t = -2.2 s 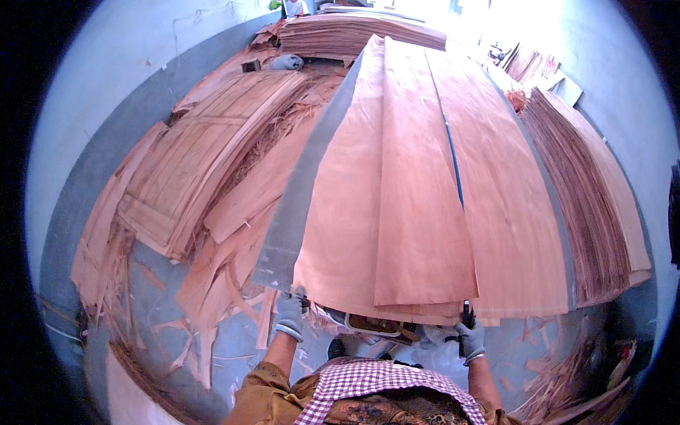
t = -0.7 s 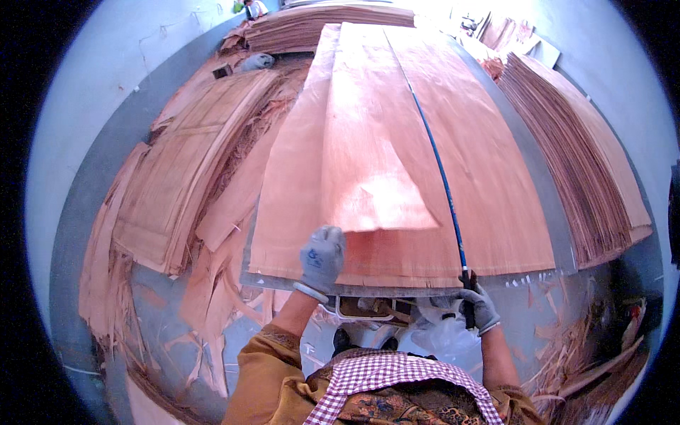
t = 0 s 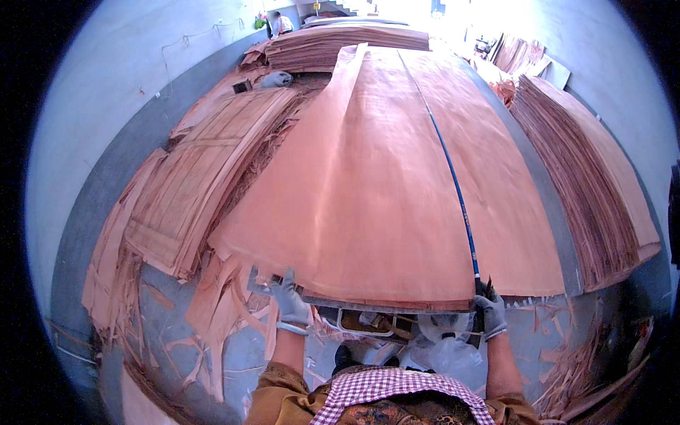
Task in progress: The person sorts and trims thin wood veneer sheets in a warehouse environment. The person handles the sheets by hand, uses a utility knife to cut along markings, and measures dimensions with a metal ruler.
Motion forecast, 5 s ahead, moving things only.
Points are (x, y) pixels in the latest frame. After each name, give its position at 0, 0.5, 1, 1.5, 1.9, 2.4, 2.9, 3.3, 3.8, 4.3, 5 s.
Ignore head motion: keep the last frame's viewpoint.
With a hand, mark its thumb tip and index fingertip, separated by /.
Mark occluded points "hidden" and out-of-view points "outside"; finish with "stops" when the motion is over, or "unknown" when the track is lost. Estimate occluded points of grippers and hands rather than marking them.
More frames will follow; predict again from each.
large smooth veneer sheet: (372, 181) (359, 190) (363, 188) (387, 193) (382, 192) (389, 180) (385, 164) (381, 176) (361, 174) (351, 179) (347, 196)
long blue rod with black handle: (453, 175) (455, 182) (459, 175) (482, 166) (481, 167) (482, 168) (475, 171) (475, 173) (373, 137) (360, 140) (429, 186)
black utility knife: (489, 295) (487, 310) (489, 298) (514, 284) (512, 287) (507, 295) (494, 291) (497, 299) (414, 229) (392, 222) (451, 295)
left hand: (290, 271)/(283, 264) (272, 290)/(269, 289) (277, 279)/(272, 275) (298, 275)/(302, 277) (301, 280)/(306, 284) (297, 281)/(299, 285) (284, 279)/(287, 285) (286, 283)/(288, 288) (293, 282)/(298, 288) (295, 291)/(301, 295) (257, 280)/(248, 276)
right hand: (476, 297)/(478, 284) (475, 315)/(480, 301) (480, 302)/(485, 290) (505, 288)/(508, 271) (503, 292)/(506, 277) (497, 299)/(501, 288) (484, 294)/(492, 282) (487, 297)/(489, 300) (403, 220)/(402, 231) (378, 222)/(381, 228) (437, 291)/(440, 290)

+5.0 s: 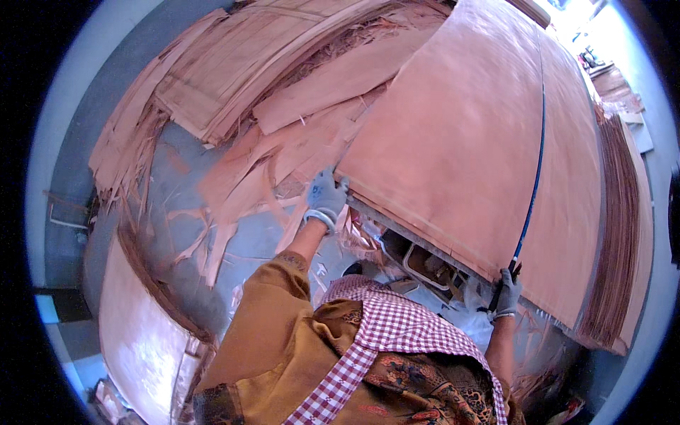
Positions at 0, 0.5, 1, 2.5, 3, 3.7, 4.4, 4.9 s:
large smooth veneer sheet: (462, 133) (489, 117) (478, 34) stops
long blue rod with black handle: (538, 175) (526, 163) (530, 165) (540, 160) (540, 160) (540, 160) hidden hidden
black utility knife: (512, 278) (492, 266) (494, 270) (285, 264) (313, 233) (278, 198) (209, 141) (143, 137)
left hand: (344, 180)/(331, 170) (329, 175)/(319, 158) (368, 209)/(360, 201) (259, 352)/(263, 349) (221, 286)/(225, 285) (180, 267)/(186, 264) (143, 216)/(148, 214) (141, 214)/(145, 211)
right hand: (505, 269)/(505, 269) (488, 258)/(488, 257) (490, 262)/(489, 257) (285, 273)/(299, 268) (312, 242)/(322, 244) (272, 208)/(274, 212) (206, 150)/(211, 150) (146, 135)/(149, 135)

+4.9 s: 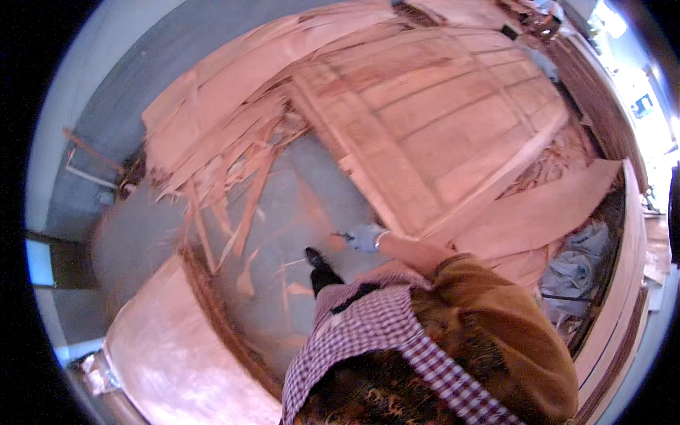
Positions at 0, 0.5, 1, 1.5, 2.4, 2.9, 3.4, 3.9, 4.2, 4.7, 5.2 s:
black utility knife: (344, 236) (402, 210) (366, 184) (382, 193) (397, 236) (415, 228) (420, 180) (416, 226) (418, 224) (422, 113) (434, 200)
bunch of dark-striped veneer sheets: (441, 117) (441, 117) (441, 117) (441, 117) (441, 117) (437, 143) (453, 130) (447, 114) (449, 117) (459, 110) (466, 63)
left hand: (308, 337)/(311, 330) (222, 238)/(226, 233) (274, 181)/(279, 181) (295, 128)/(298, 132) (276, 146)/(290, 140) (308, 144)/(310, 142) (429, 139)/(429, 138) (403, 95)/(416, 94) (400, 101)/(414, 104) (406, 102)/(414, 103) (417, 43)/(429, 40)
right hand: (359, 242)/(361, 240) (394, 222)/(397, 220) (366, 194)/(364, 194) (370, 201)/(373, 205) (397, 230)/(396, 229) (417, 217)/(415, 221) (419, 168)/(418, 170) (416, 215)/(413, 220) (418, 210)/(417, 217) (418, 117)/(427, 118) (435, 190)/(434, 196)

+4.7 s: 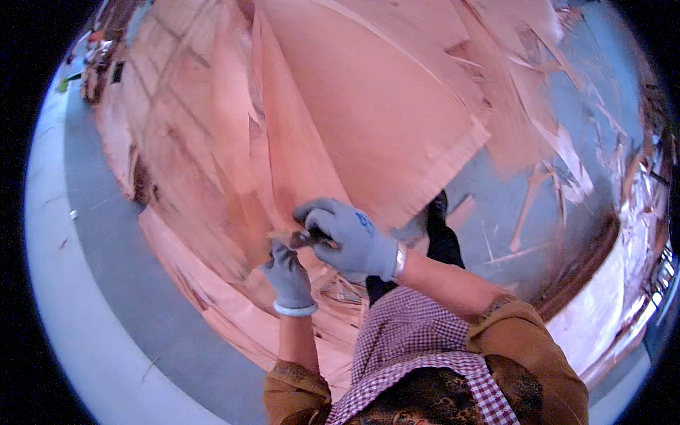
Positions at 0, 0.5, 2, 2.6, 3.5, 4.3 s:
black utility knife: (306, 238) (477, 168) (321, 225) (293, 214) (309, 212) (355, 205)
bunch of dark-striped veneer sheets: (250, 143) (194, 163) (232, 146) (234, 147) (244, 145) (241, 152)
left hand: (285, 244)/(279, 228) (183, 309)/(163, 290) (293, 269)/(288, 252) (261, 250)/(269, 235) (269, 246)/(265, 228) (242, 232)/(245, 224)
right hand: (318, 241)/(313, 224) (455, 164)/(463, 162) (325, 233)/(327, 218) (272, 244)/(285, 213) (287, 218)/(290, 218) (331, 213)/(342, 212)

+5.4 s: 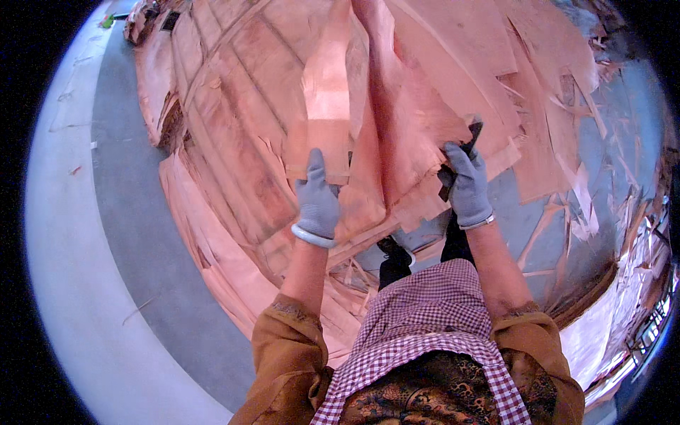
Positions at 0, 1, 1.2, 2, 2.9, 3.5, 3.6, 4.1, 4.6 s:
black utility knife: (463, 152) (332, 215) (416, 227) (446, 247) (490, 242) (373, 356) (356, 365) (322, 357) (287, 333)
bunch of dark-striped veneer sheets: (308, 112) (271, 96) (178, 116) (114, 93) (299, 108) stops
left hand: (316, 153)/(318, 143) (262, 193)/(264, 177) (122, 190)/(126, 170) unknown
right hand: (452, 147)/(447, 148) (326, 223)/(315, 191) (407, 240)/(399, 218) (444, 262)/(444, 255) (485, 256)/(486, 256) (377, 363)/(376, 358) (362, 372)/(359, 366) (325, 363)/(325, 355) (293, 340)/(295, 332)

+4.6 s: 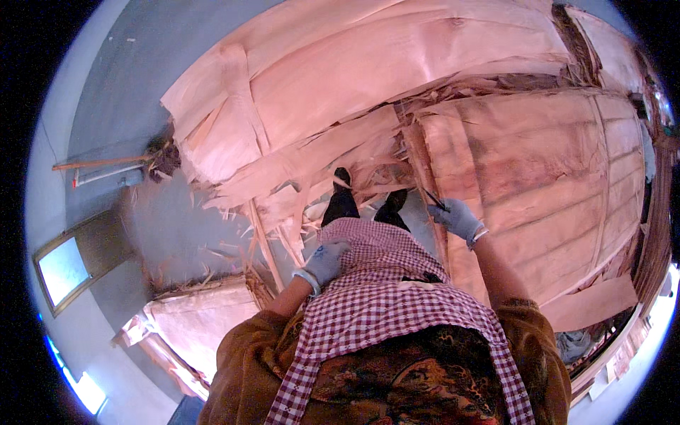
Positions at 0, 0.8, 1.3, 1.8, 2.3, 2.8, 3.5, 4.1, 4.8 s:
black utility knife: (437, 202) (378, 175) (379, 165) (397, 93) (389, 47) (373, 37) outside (388, 31) (567, 111)
long pale veneer sheet: (351, 69) (351, 69) (351, 69) (351, 69) (351, 69) (337, 39) (370, 6) (399, 40) (462, 35)
left hand: (343, 257)/(348, 249) (327, 240)/(327, 237) (323, 236)/(320, 229) (345, 187)/(335, 173) (334, 168)/(327, 156) (333, 163)/(326, 151) (335, 164)/(328, 154) (269, 117)/(286, 114) (268, 78)/(298, 71)
right hand: (429, 212)/(438, 217) (371, 184)/(377, 181) (375, 170)/(378, 170) (391, 100)/(387, 107) (383, 39)/(381, 41) (376, 30)/(377, 31) (363, 1)/(362, 1) (373, 34)/(371, 27) (550, 95)/(548, 87)

